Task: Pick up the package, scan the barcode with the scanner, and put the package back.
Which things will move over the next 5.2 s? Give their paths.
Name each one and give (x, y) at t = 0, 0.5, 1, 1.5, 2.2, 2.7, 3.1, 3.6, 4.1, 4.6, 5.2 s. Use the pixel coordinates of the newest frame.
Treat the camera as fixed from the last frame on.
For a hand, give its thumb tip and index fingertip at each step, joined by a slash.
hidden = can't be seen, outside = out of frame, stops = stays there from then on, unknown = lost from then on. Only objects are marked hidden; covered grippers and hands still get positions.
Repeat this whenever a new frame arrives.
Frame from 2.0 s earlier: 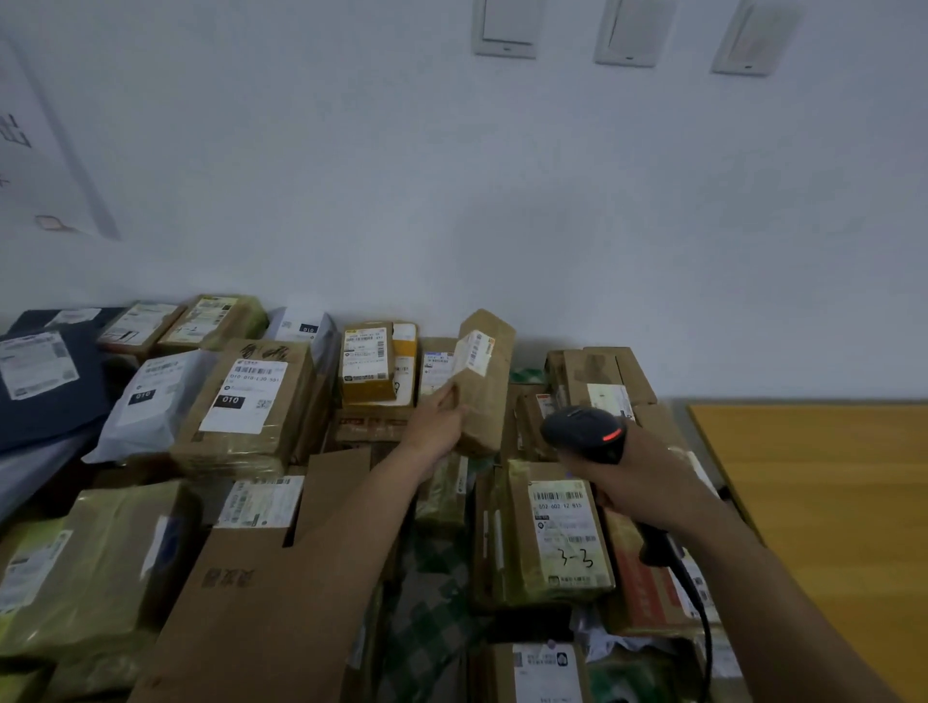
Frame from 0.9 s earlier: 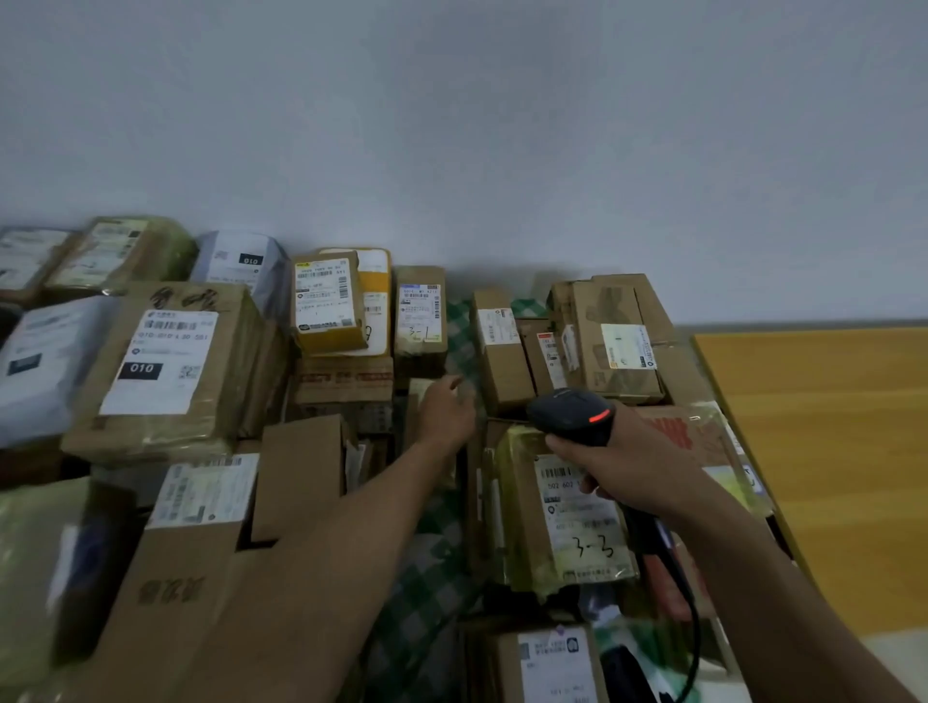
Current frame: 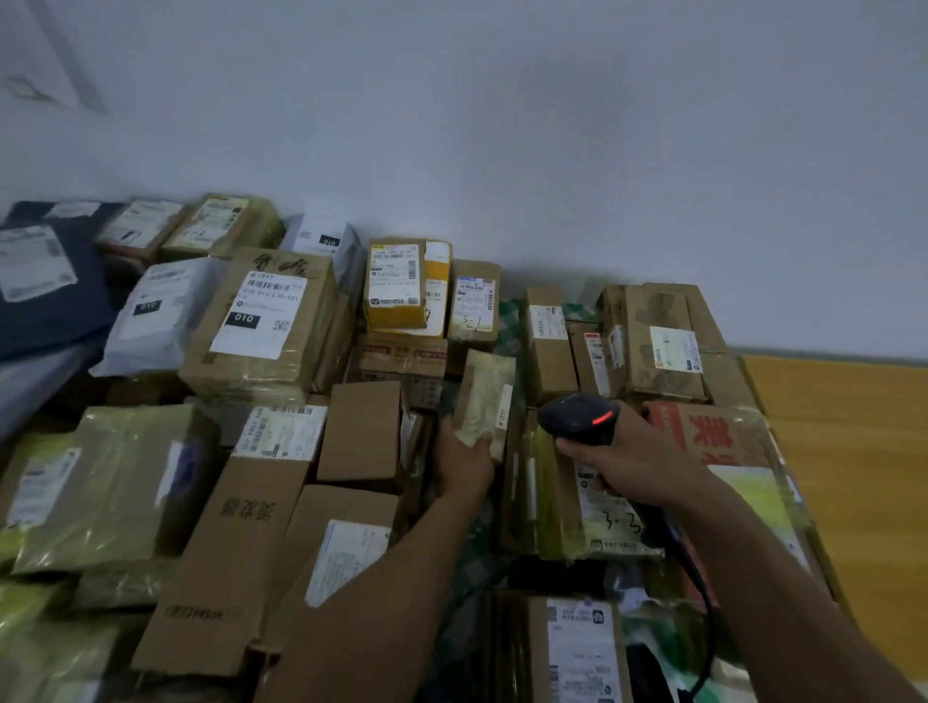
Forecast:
black barcode scanner: (579, 420) (623, 386) (658, 365) (662, 364) (624, 360) (700, 329) (675, 363) (646, 378) (585, 390) stops
yellow-taped box with black-and-white label: (484, 403) (492, 331) (559, 344) (537, 300) (503, 301) (520, 289) (577, 309) (599, 331) stops
left hand: (488, 436)/(461, 416) (484, 383)/(433, 338) (561, 436)/(499, 342) (505, 342)/(487, 258) (473, 323)/(462, 253) (521, 326)/(482, 272) (556, 336)/(554, 324) (557, 362)/(551, 344) (502, 328)/(485, 298) (508, 349)/(460, 304) (495, 332)/(481, 319)
right hand: (557, 436)/(560, 404) (585, 394)/(594, 377) (605, 414)/(641, 383) (620, 391)/(657, 352) (586, 396)/(610, 355) (659, 352)/(681, 312) (644, 379)/(656, 370) (621, 401)/(641, 382) (562, 402)/(573, 387) stops

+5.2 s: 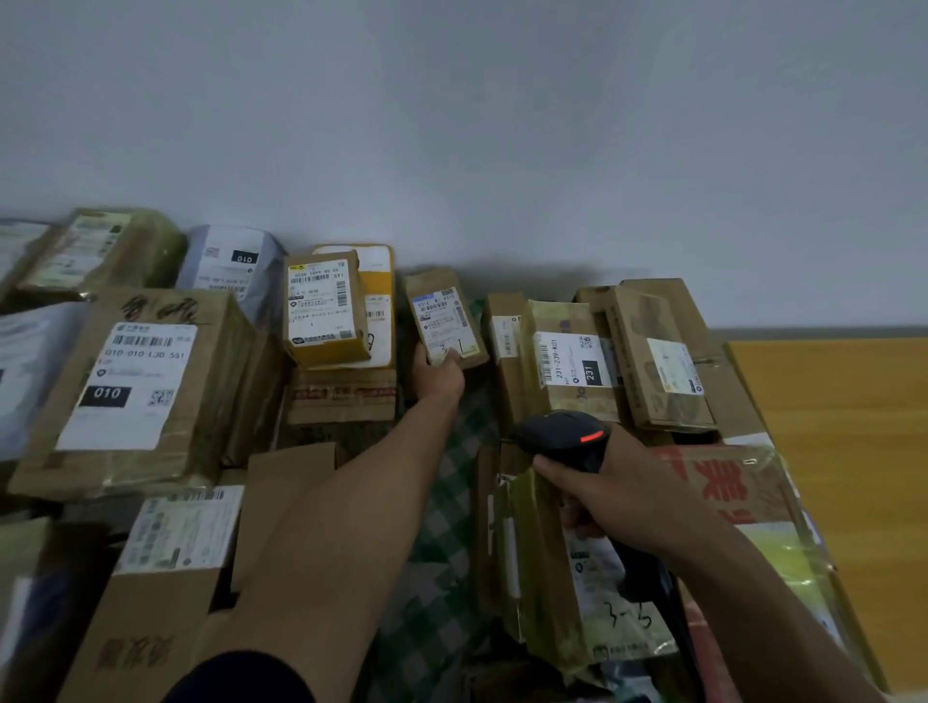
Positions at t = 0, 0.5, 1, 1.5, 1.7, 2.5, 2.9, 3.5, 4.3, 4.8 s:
black barcode scanner: (563, 439) (572, 427) (632, 514) (691, 530) (714, 615) (648, 643) outside (866, 558) (646, 691) (621, 657)
taped box with blue-cornered label marked 3-1: (445, 319) (428, 310) (441, 464) (455, 456) (419, 409) (401, 372) (465, 302) (597, 341) stops
left hand: (453, 353)/(436, 337) (440, 375)/(405, 330) (499, 594)/(439, 494) (503, 599)/(378, 454) (489, 516)/(347, 398) (437, 467)/(318, 373) (492, 411)/(408, 328) (627, 369)/(595, 348) outside (474, 597)/(474, 569)
right hand: (538, 459)/(540, 431) (535, 456)/(558, 416) (527, 625)/(595, 455) (612, 601)/(672, 498) (633, 676)/(659, 581) (581, 695)/(587, 604) (883, 587)/(879, 551) (790, 564)/(804, 552) outside/(605, 674) (575, 676)/(578, 626)

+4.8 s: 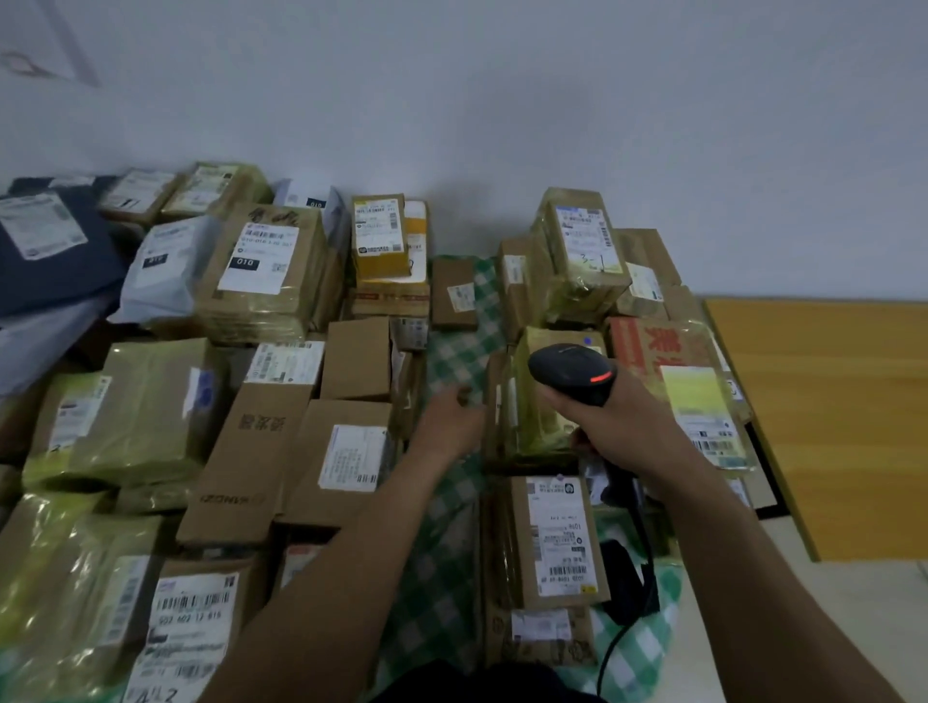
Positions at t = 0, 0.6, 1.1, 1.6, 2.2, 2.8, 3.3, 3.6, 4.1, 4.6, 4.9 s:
black barcode scanner: (573, 373) (572, 347) (573, 344) (571, 346) (569, 344) (577, 352) (564, 389) (560, 388) (652, 372) (681, 440) (663, 507)
flat brown box with small white label: (454, 293) (454, 283) (461, 317) (460, 327) (460, 278) (487, 315) (478, 316) (473, 314) (537, 331) (583, 365) (587, 370)
left hand: (486, 401)/(487, 388) (477, 309)/(471, 313) (493, 364)/(477, 365) (479, 359)/(448, 328) (468, 315)/(441, 283) (456, 341)/(439, 305) (446, 323)/(444, 277) (439, 323)/(438, 276) (496, 365)/(512, 340) (579, 402)/(567, 375) (545, 455)/(520, 422)
right hand: (546, 386)/(549, 359) (551, 355)/(564, 347) (550, 352)/(570, 341) (550, 355)/(570, 341) (544, 351)/(563, 347) (552, 380)/(574, 340) (536, 421)/(554, 360) (536, 422)/(554, 362) (611, 396)/(642, 353) (643, 462)/(675, 426) (622, 528)/(641, 494)

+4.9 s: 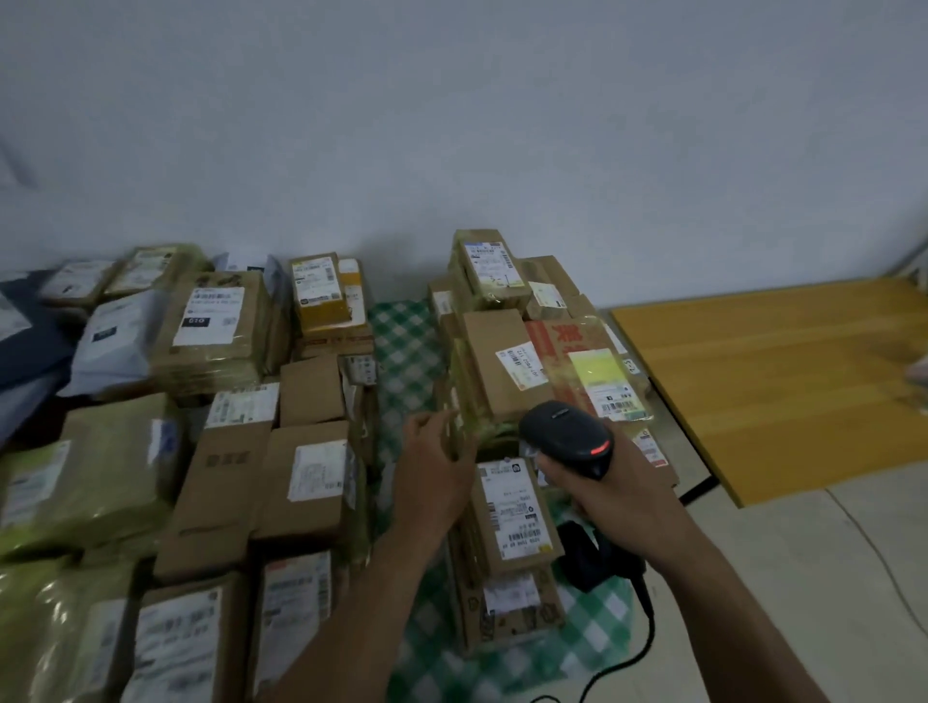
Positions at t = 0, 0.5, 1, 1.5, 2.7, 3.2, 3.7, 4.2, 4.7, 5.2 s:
black barcode scanner: (567, 438) (477, 568) (439, 600) (428, 606) (468, 589) (484, 604) (595, 559) (580, 556) (449, 609) (441, 621)
small box with red-cornered label: (293, 616) (293, 616) (315, 612) (317, 628) (395, 535) (410, 541) (502, 531) (514, 509) (490, 514) (490, 514)
small taped box marked 4-3: hidden hidden hidden hidden (321, 624) (321, 624) (321, 624) (321, 624) (346, 629) (357, 630)
left hand: (479, 428)/(457, 409) (357, 627)/(330, 592) (337, 649)/(328, 585) (332, 641)/(254, 605) (405, 563)/(348, 491) (415, 562)/(389, 500) (498, 530)/(481, 481) (490, 501)/(485, 497) (374, 667)/(302, 614) (392, 670)/(322, 631)
right hand: (540, 460)/(551, 434) (451, 599)/(464, 594) (410, 641)/(428, 608) (401, 644)/(425, 609) (435, 622)/(453, 590) (449, 629)/(457, 607) (560, 589)/(584, 568) (551, 582)/(561, 539) (423, 647)/(437, 621) (417, 657)/(427, 628)

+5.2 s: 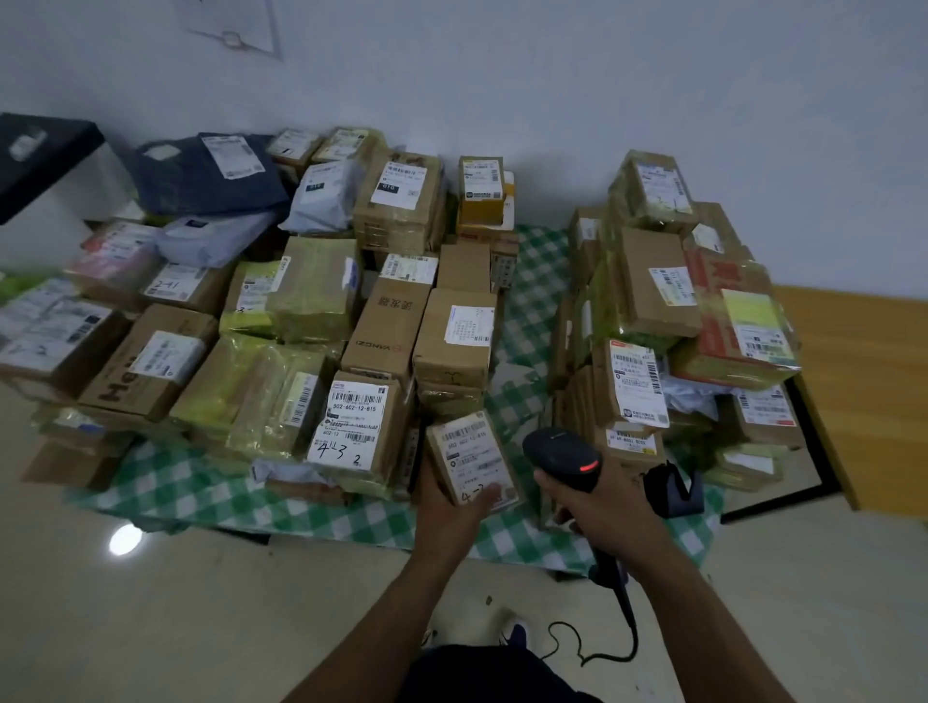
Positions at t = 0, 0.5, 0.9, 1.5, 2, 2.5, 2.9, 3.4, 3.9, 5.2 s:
black barcode scanner: (563, 457) (596, 429) (616, 401) (607, 392) (688, 410) (676, 433) (613, 459) (588, 469) (563, 464) (625, 390)
small taped box marked 4-3: (473, 461) (526, 418) (524, 322) (517, 312) (596, 351) (540, 415) (526, 464) (517, 476) stops
squarish brown box with white labels: (455, 336) (455, 336) (455, 336) (455, 336) (455, 336) (455, 336) (455, 336) (455, 336) (455, 336) (527, 399)
left hand: (500, 494)/(446, 452) (541, 450)/(475, 374) (543, 354)/(471, 273) (526, 346)/(468, 257) (597, 374)/(545, 313) (539, 434)/(504, 376) (519, 479)/(500, 446) (498, 485)/(491, 455) (464, 525)/(447, 482) (532, 442)/(495, 394)
right hand: (537, 475)/(548, 459) (560, 446)/(589, 411) (583, 423)/(611, 385) (575, 411)/(599, 383) (650, 418)/(676, 392) (641, 444)/(659, 432) (583, 474)/(598, 461) (559, 482)/(572, 470) (537, 480)/(548, 474) (588, 401)/(628, 375)

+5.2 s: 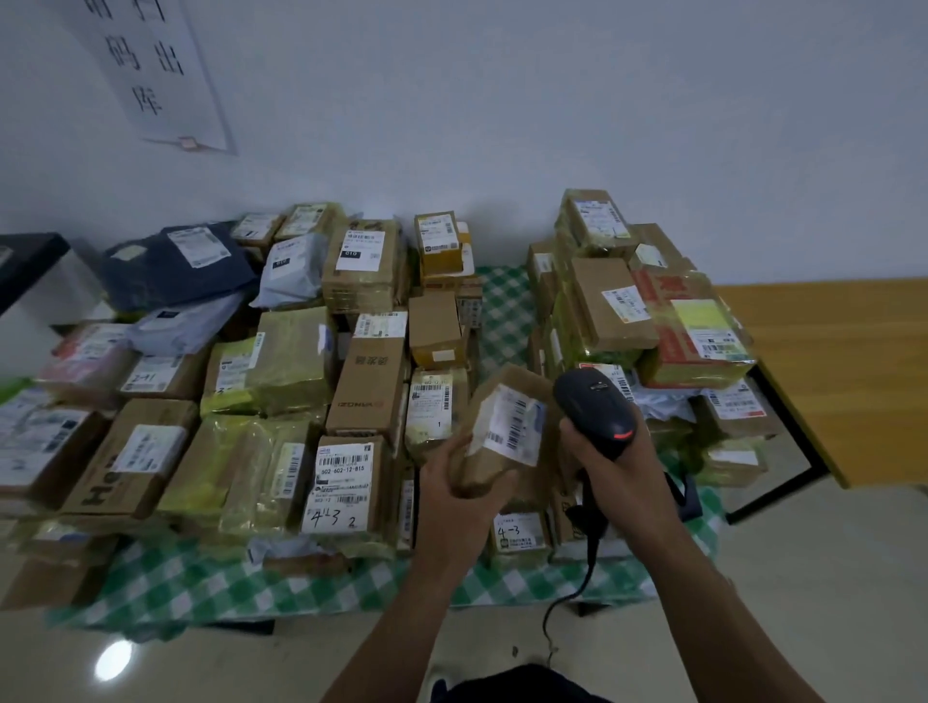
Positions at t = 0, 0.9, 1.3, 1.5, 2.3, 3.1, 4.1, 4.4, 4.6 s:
black barcode scanner: (594, 409) (582, 440) (594, 454) (593, 454) (618, 464) (587, 461) (563, 440) (556, 433) (558, 442)
squarish brown box with white labels: (508, 432) (506, 412) (505, 419) (504, 421) (500, 414) (513, 416) (505, 424) stops
left hand: (519, 473)/(477, 433) (495, 422)/(476, 387) (498, 428)/(480, 392) (497, 429)/(479, 392) (546, 446)/(498, 420) (499, 447)/(512, 414) (490, 441)/(491, 414) (467, 425)/(444, 391) (485, 428)/(462, 395)
right hand: (563, 424)/(594, 394) (556, 454)/(571, 427) (569, 467)/(571, 453) (569, 465)/(572, 452) (594, 478)/(602, 469) (564, 475)/(569, 468) (541, 451)/(552, 444) (532, 446)/(547, 435) (537, 453)/(546, 441)

